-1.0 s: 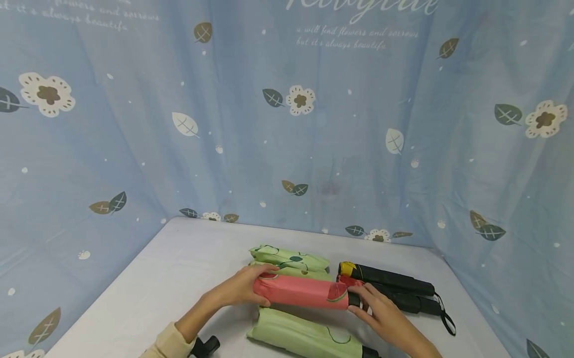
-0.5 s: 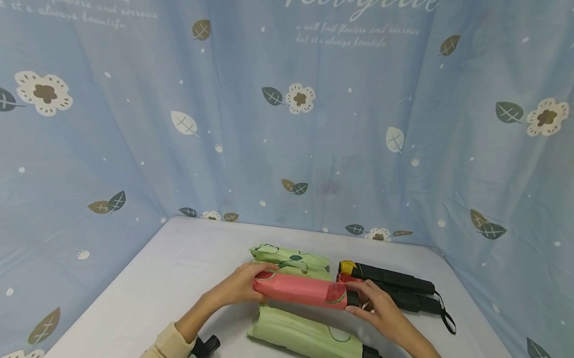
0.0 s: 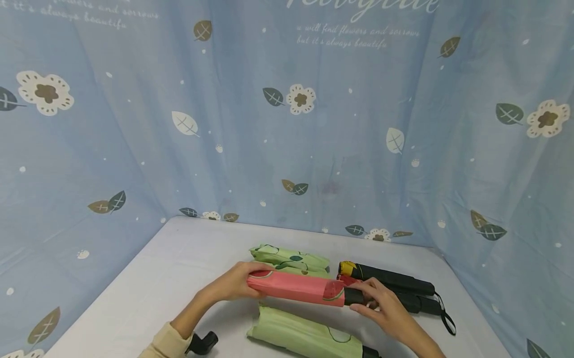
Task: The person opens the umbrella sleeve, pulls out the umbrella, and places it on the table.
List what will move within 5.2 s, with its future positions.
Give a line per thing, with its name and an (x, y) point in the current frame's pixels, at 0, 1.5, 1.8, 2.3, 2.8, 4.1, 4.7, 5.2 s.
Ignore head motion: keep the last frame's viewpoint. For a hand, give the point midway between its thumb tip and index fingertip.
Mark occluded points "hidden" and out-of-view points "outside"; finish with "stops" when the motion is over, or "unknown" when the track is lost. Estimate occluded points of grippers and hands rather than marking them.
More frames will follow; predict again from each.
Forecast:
pink watermelon-print umbrella sleeve: (298, 287) (300, 291) (301, 289) (298, 291) (298, 292) (290, 287) (287, 293) (290, 298)
black folded umbrella with yellow tip: (353, 296) (357, 302) (358, 297) (359, 298) (364, 298) (381, 300) (388, 307) (391, 310)
left hand: (269, 287) (272, 289) (272, 289) (271, 291) (267, 289) (258, 284) stops
right hand: (349, 299) (347, 304) (348, 300) (357, 300) (364, 302) (411, 312) (427, 321) (427, 322)

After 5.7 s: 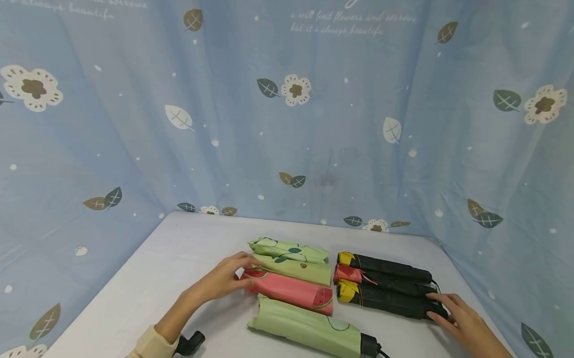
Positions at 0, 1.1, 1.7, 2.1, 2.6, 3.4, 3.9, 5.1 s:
light green umbrella sleeve: (306, 327) (310, 330) (311, 332) (312, 332) (313, 333) (313, 321) (314, 318) (313, 316)
black folded umbrella with pink tip: (369, 345) (369, 345) (368, 341) (368, 337) (369, 338) (376, 325) stops
left hand: (255, 277) (280, 318) (278, 330) (280, 333) (280, 334) (278, 323) (280, 319) (280, 316)
right hand: (428, 308) (376, 331) (367, 342) (360, 347) (359, 351) (369, 336) (375, 332) (366, 330)

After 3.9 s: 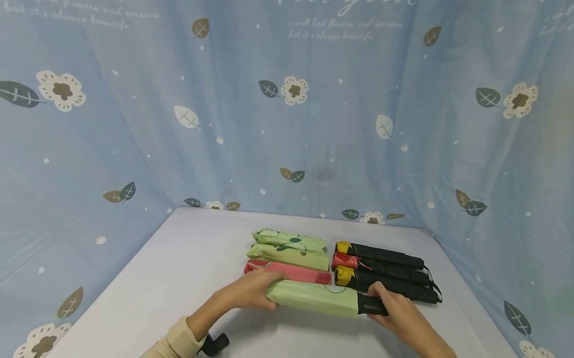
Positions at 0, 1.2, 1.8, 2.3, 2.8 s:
light green umbrella sleeve: (313, 298) (312, 297) (304, 291) (294, 289) (294, 290)
black folded umbrella with pink tip: (370, 304) (369, 305) (374, 299) (381, 300) (389, 303)
left hand: (281, 299) (281, 296) (273, 291) (265, 287) (263, 286)
right hand: (368, 309) (360, 308) (378, 305) (402, 309) (420, 314)

